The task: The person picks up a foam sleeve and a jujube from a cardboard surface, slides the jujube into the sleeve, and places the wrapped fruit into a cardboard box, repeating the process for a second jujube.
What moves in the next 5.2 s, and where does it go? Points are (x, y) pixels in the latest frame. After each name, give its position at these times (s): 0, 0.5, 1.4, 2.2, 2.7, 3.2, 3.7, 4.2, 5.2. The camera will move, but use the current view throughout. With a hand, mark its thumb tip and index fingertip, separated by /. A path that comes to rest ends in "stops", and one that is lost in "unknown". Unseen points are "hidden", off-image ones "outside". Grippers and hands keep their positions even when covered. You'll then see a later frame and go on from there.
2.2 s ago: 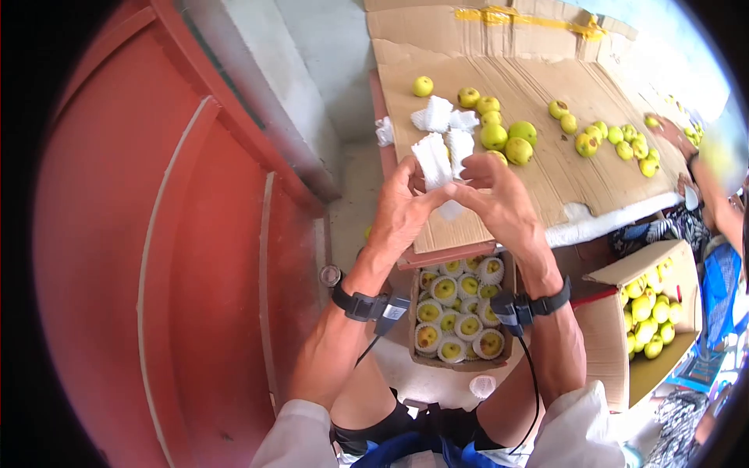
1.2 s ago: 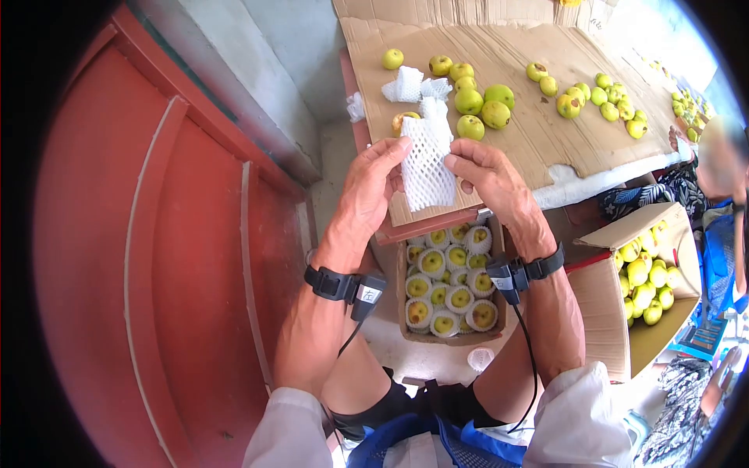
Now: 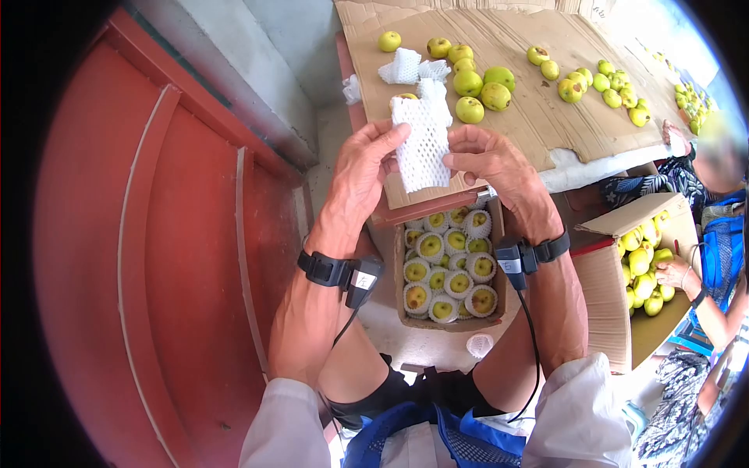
white foam net sleeve: (421, 144) (418, 128) (435, 135) (430, 146) (429, 137) (432, 140) (432, 131) (437, 130) (444, 141)
left hand: (400, 126)/(405, 126) (415, 137)/(410, 121) (403, 144)/(418, 127) (424, 143)/(428, 134) (420, 142)/(421, 119) (412, 126)/(425, 126) (394, 112)/(418, 108) (403, 116)/(425, 105) (411, 125)/(428, 121)
right hand: (447, 161)/(443, 150) (441, 148)/(439, 149) (460, 141)/(445, 145) (449, 153)/(451, 145) (437, 146)/(441, 131) (452, 135)/(441, 131) (463, 123)/(444, 124) (471, 121)/(450, 122) (469, 129)/(449, 124)

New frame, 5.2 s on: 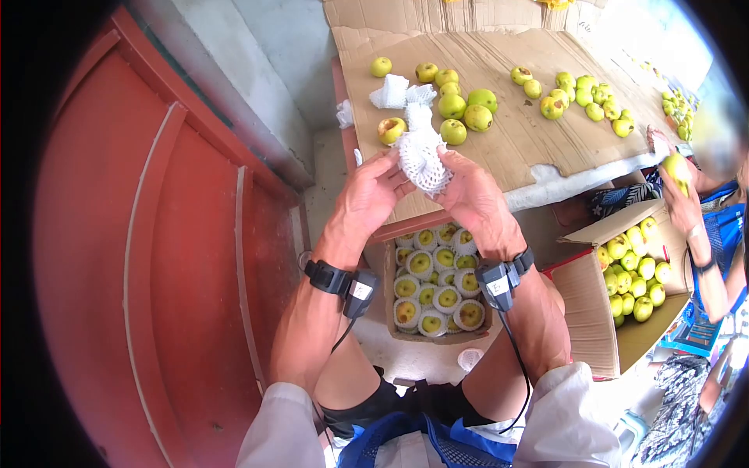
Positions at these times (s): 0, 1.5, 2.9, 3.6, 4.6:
white foam net sleeve: (423, 161) (415, 156) (427, 160) (428, 176) (405, 179)
left hand: (393, 148)/(408, 144) (403, 157)/(403, 143) (414, 168)/(410, 145) (412, 175)/(411, 141) (387, 158)/(402, 156)
right hand: (445, 150)/(428, 146) (432, 156)/(434, 155) (438, 159)/(432, 154) (437, 162)/(425, 159) (445, 143)/(451, 137)

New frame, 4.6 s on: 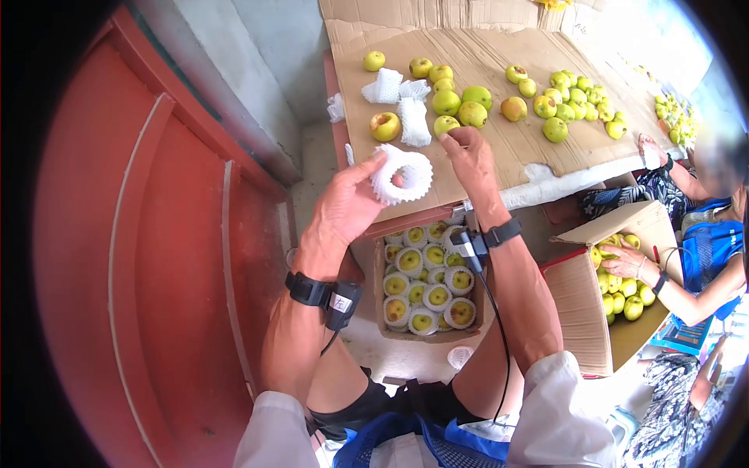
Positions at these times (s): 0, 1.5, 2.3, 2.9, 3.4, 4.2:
white foam net sleeve: (401, 175) (368, 148) (395, 153) (423, 159) (427, 171) (426, 175)
yellow-green jujube: (446, 126) (423, 175) (425, 183) (425, 183) (425, 183) (427, 173)
left hand: (383, 154)/(398, 151) (338, 135)/(353, 130) (364, 139)/(383, 132) (396, 144)/(417, 141) (403, 152)/(414, 152) (405, 162)/(396, 163)
right hand: (441, 140)/(446, 134) (422, 168)/(431, 171) (442, 137)/(430, 146) (457, 131)/(432, 133) (451, 152)/(442, 153) (441, 153)/(446, 159)

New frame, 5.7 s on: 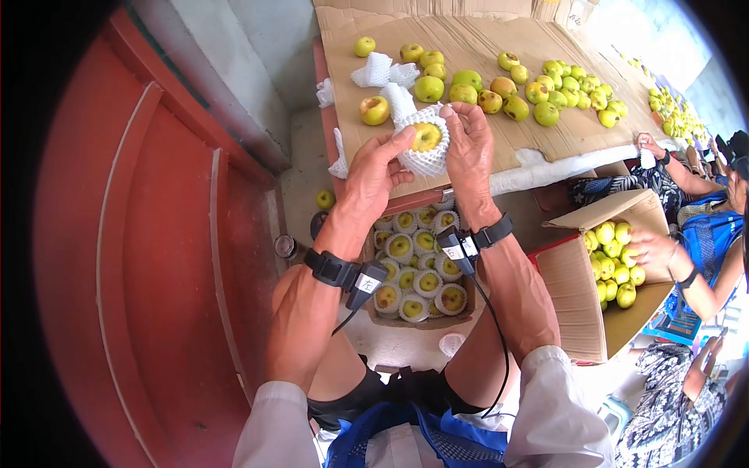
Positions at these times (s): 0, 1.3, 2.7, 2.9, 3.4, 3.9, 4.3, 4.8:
white foam net sleeve: (424, 144) (393, 141) (402, 179) (404, 207) (409, 256) (393, 228) (384, 229) (384, 231)
yellow-green jujube: (425, 138) (392, 136) (400, 182) (407, 206) (410, 252) (393, 225) (384, 227) (383, 230)
left hand: (409, 131)/(414, 134) (369, 118)/(392, 124) (407, 163)/(377, 143) (411, 188)/(379, 172) (362, 156)/(353, 166) (334, 146)/(337, 151) (340, 142)/(340, 151) (353, 156)/(349, 155)
right hand: (447, 111)/(446, 108) (423, 133)/(415, 129) (385, 201)/(398, 156) (396, 224)/(413, 179) (406, 265)/(415, 237) (388, 233)/(399, 213) (380, 233)/(387, 221) (381, 239)/(391, 225)

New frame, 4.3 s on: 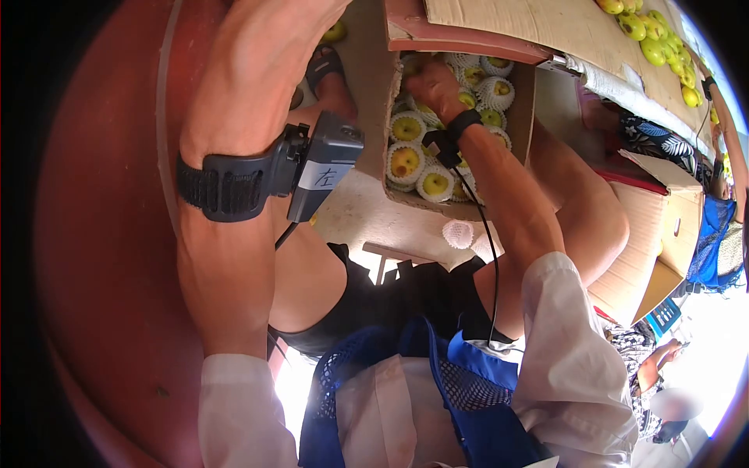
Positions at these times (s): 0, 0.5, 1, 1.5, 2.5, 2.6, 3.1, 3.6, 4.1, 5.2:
right hand: (404, 76)/(415, 63) (407, 84)/(423, 69) (399, 81)/(419, 63) (419, 83)/(436, 61) outside outside outside outside outside outside

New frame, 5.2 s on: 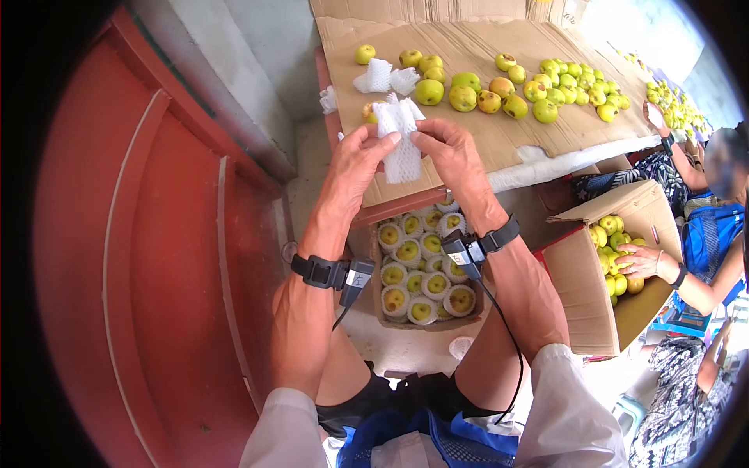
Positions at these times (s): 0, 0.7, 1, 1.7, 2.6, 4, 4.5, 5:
white foam net sleeve: (398, 140) (389, 132) (396, 131) (405, 137) (422, 128) (404, 144) (400, 141) (404, 132)
left hand: (393, 137)/(396, 130) (386, 136)/(387, 127) (390, 142)/(392, 128) (391, 145)/(398, 128) (415, 148)/(407, 116) (393, 141)/(392, 127) (381, 131)/(392, 133) (383, 137)/(395, 117)
right hand: (414, 134)/(411, 129) (403, 144)/(408, 139) (414, 127)/(406, 134) (419, 135)/(412, 135) (427, 138)/(428, 127) (417, 142)/(413, 134) (427, 132)/(414, 135) (438, 121)/(419, 120)

